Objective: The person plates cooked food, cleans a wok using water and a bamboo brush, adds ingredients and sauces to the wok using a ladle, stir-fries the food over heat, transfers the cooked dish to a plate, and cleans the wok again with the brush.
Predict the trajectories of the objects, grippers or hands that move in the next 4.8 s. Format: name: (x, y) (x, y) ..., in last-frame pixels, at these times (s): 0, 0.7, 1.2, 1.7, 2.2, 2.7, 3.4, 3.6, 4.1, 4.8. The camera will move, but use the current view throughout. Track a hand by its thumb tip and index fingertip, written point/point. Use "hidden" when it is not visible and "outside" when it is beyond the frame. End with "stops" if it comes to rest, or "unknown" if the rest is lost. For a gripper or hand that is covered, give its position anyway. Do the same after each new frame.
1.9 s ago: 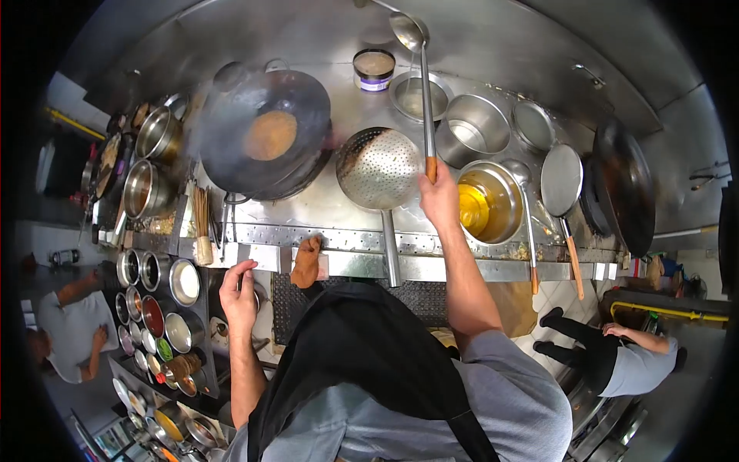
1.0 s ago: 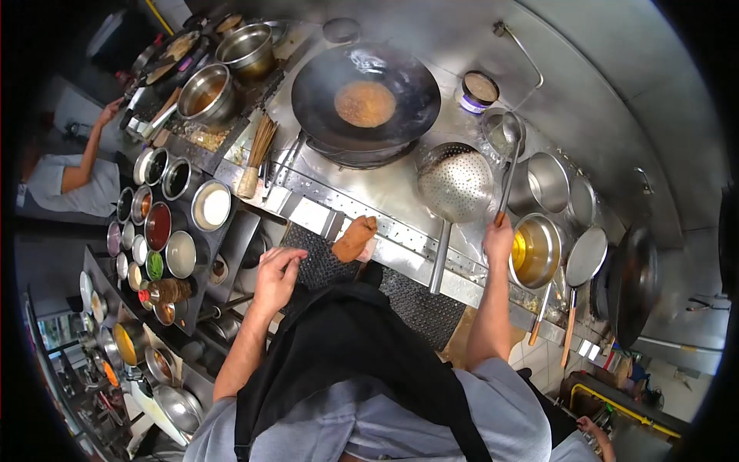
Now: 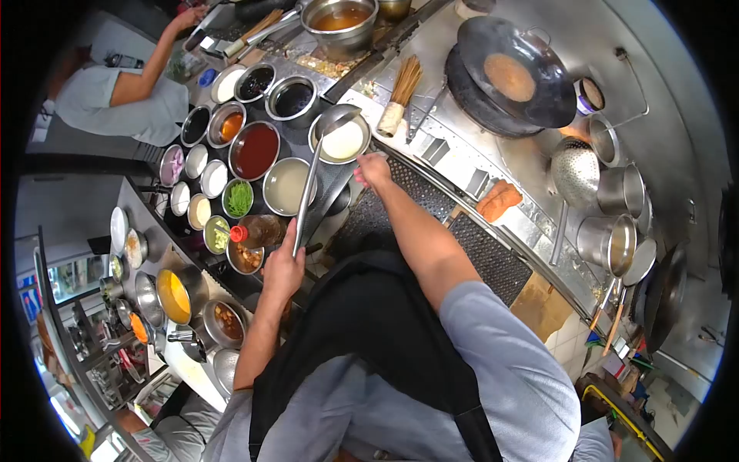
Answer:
long steel ladle with wooden handle: (312, 176) (306, 194) (299, 192) (301, 191) (303, 189) (420, 95) (482, 73) (500, 78) (523, 101) (489, 80)
small steel ingredient bowl: hidden hidden hidden hidden hidden hidden (310, 454) (310, 454) (310, 454) outside
left hand: (302, 251)/(291, 219) (302, 247)/(295, 220) (299, 239)/(293, 214) (299, 236)/(292, 210) (299, 233)/(296, 211) (391, 154)/(382, 126) (467, 85)/(477, 71) (475, 89)/(482, 78) (486, 116)/(482, 110) (478, 92)/(485, 84)
right hand: (359, 157)/(359, 162) (353, 154)/(350, 155) (353, 154)/(351, 156) (354, 155)/(351, 156) (352, 154)/(350, 156) (452, 227)/(457, 229) (441, 341)/(436, 338) (390, 377)/(387, 374) (301, 443)/(303, 440) outside

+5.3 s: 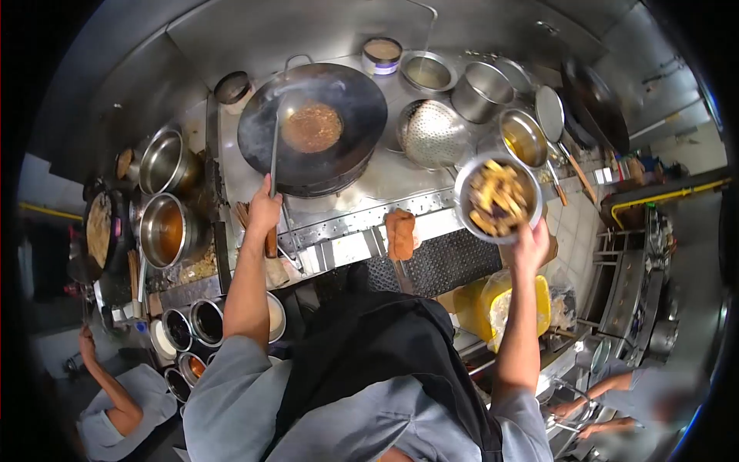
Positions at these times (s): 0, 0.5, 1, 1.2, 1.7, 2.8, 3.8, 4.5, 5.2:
long steel ladle with wooden handle: (275, 159) (262, 175) (263, 162) (267, 157) (287, 177) (285, 161) (278, 221) (295, 200) (290, 181)
black wok with loop handles: (312, 125) (312, 125) (312, 125) (312, 125) (312, 125) (312, 125) (318, 139) (319, 136) (313, 127)
orange cloth: (400, 234) (400, 234) (400, 234) (400, 234) (400, 234) (396, 231) (352, 198) (352, 201) (348, 183)
small steel ingredient bowl: (498, 198) (324, 102) (329, 62) (382, 67) (551, 371) hidden hidden hidden hidden
left hand: (276, 195)/(267, 175) (263, 245)/(252, 216) (266, 232)/(253, 201) (267, 206)/(257, 184) (263, 210)/(268, 182) (284, 189)/(277, 169) (255, 292)/(250, 255) (280, 261)/(275, 226) (301, 224)/(285, 207)
right hand: (523, 223)/(524, 213) (338, 95)/(337, 94) (338, 77)/(336, 77) (411, 76)/(414, 77) (538, 389)/(537, 390) (395, 238)/(406, 223) (349, 187)/(342, 189) (348, 198)/(339, 203) (343, 176)/(333, 182)

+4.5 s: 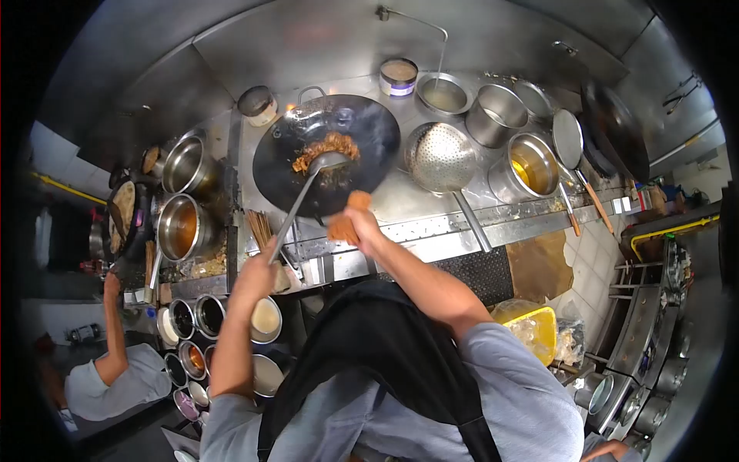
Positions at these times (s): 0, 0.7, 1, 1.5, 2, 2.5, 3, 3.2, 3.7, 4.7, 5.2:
long steel ladle with wooden handle: (292, 214) (293, 196) (275, 222) (285, 230) (281, 227) (293, 214) (262, 224) (268, 225) (321, 206) (412, 372) outside
black wok with loop handles: (327, 155) (323, 145) (330, 152) (329, 159) (333, 166) (330, 162) (336, 167) (341, 162) (339, 169) (312, 264) (378, 442)
orange cloth: (348, 219) (348, 202) (354, 205) (354, 213) (362, 231) (358, 222) (371, 232) (383, 257) (374, 244) (431, 243) (435, 391)
left hand: (274, 268)/(272, 236) (299, 236)/(287, 219) (249, 283)/(247, 250) (263, 292)/(260, 258) (266, 291)/(260, 257) (277, 272)/(276, 241) (258, 280)/(249, 253) (273, 277)/(269, 250) (316, 238)/(321, 228) (464, 371)/(423, 367) (521, 460)/outside
right hand: (343, 216)/(336, 220) (344, 194)/(334, 200) (350, 197)/(343, 201) (350, 205)/(341, 208) (360, 220)/(352, 224) (355, 214)/(347, 217) (367, 223)/(361, 224) (374, 250)/(378, 238) (366, 238)/(361, 239) (426, 252)/(412, 255) (434, 401)/(428, 402)

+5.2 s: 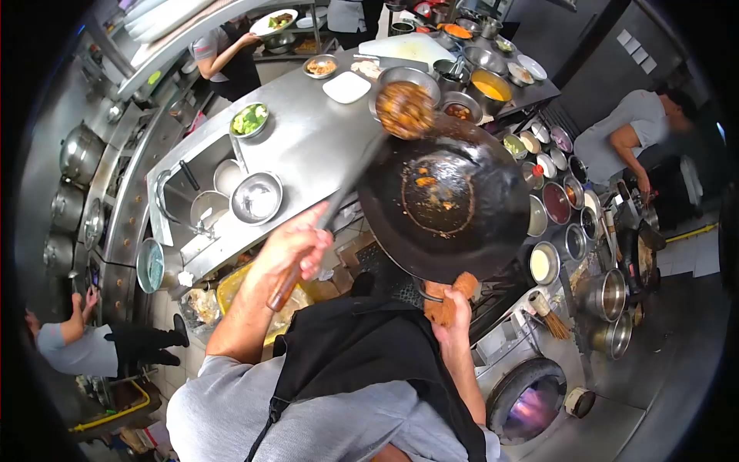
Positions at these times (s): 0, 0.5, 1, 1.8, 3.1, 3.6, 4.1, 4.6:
long steel ladle with wooden handle: (346, 188) (320, 110) (317, 112) (371, 294) (317, 110) (528, 243) (567, 428) outside
black wok with loop handles: (443, 196) (448, 186) (451, 201) (429, 265) (541, 401) (528, 413) (537, 411) (537, 411)
orange cloth: (448, 299) (449, 281) (453, 300) (402, 339) (489, 430) (489, 420) (492, 390) (359, 367)
left hand: (322, 239)/(323, 206) (319, 134)/(319, 124) (312, 138)/(309, 119) (343, 326)/(353, 303) (305, 144)/(305, 121) (470, 283)/(481, 265) (556, 391)/(566, 395) outside
right hand: (449, 291)/(444, 282) (444, 257)/(443, 255) (452, 283)/(451, 277) (401, 336)/(397, 332) (501, 426)/(499, 415) (506, 424)/(507, 417) (517, 406)/(508, 399) (374, 406)/(375, 394)

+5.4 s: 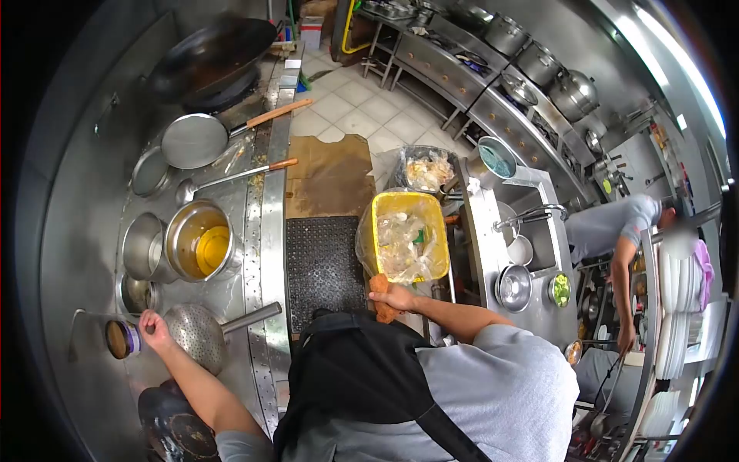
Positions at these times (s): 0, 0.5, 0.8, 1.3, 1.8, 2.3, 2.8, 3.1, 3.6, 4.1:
long steel ladle with wooden handle: (144, 310) (159, 431) outside outside (148, 356) (138, 307) (158, 428) outside outside outside
black wok with loop handles: (179, 427) (179, 427) (179, 427) (179, 427) (179, 427) (179, 427) (179, 427) (194, 439) stops
orange cloth: (381, 297) (317, 355) (282, 401) stops
left hand: (139, 316)/(139, 317) (178, 452)/(172, 440) outside outside (183, 361)/(169, 361) (142, 308)/(143, 311) (177, 438)/(179, 439) outside outside outside
right hand: (369, 293)/(377, 301) (307, 375)/(301, 355) (285, 419)/(267, 400) (295, 415)/(271, 394) (330, 305)/(328, 281) (400, 283)/(407, 266) (241, 431)/(233, 430) outside outside outside

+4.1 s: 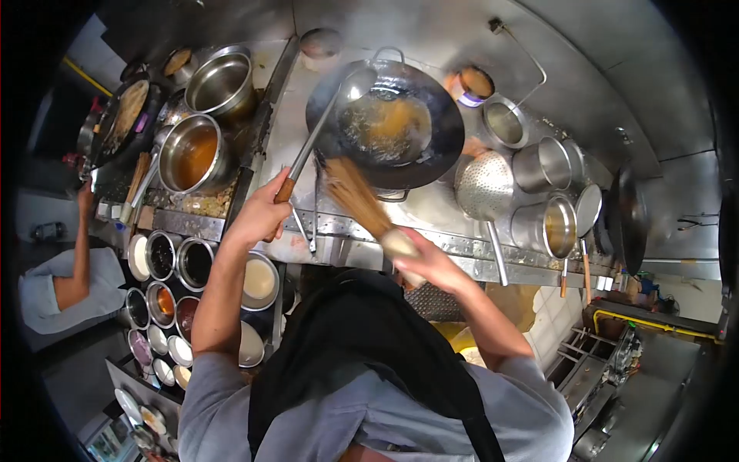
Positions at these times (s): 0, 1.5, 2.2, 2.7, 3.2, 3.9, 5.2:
long steel ladle with wooden handle: (309, 141) (355, 172) (368, 181) (325, 168) (328, 160) (541, 215) (569, 240)
bamboo wok brush: (367, 215) (430, 102) (404, 124) (419, 82) (431, 134) (550, 277) (389, 119)
left hand: (287, 210)/(287, 171) (351, 231)/(344, 206) (333, 230)/(355, 220) (284, 226)/(287, 196) (286, 241)/(286, 214) (464, 255)/(476, 225) (386, 135)/(385, 117)
right hand: (398, 261)/(397, 229) (443, 128)/(450, 111) (418, 135)/(422, 122) (438, 113)/(448, 99) (451, 151)/(458, 142) (538, 305)/(545, 300) (380, 204)/(386, 191)

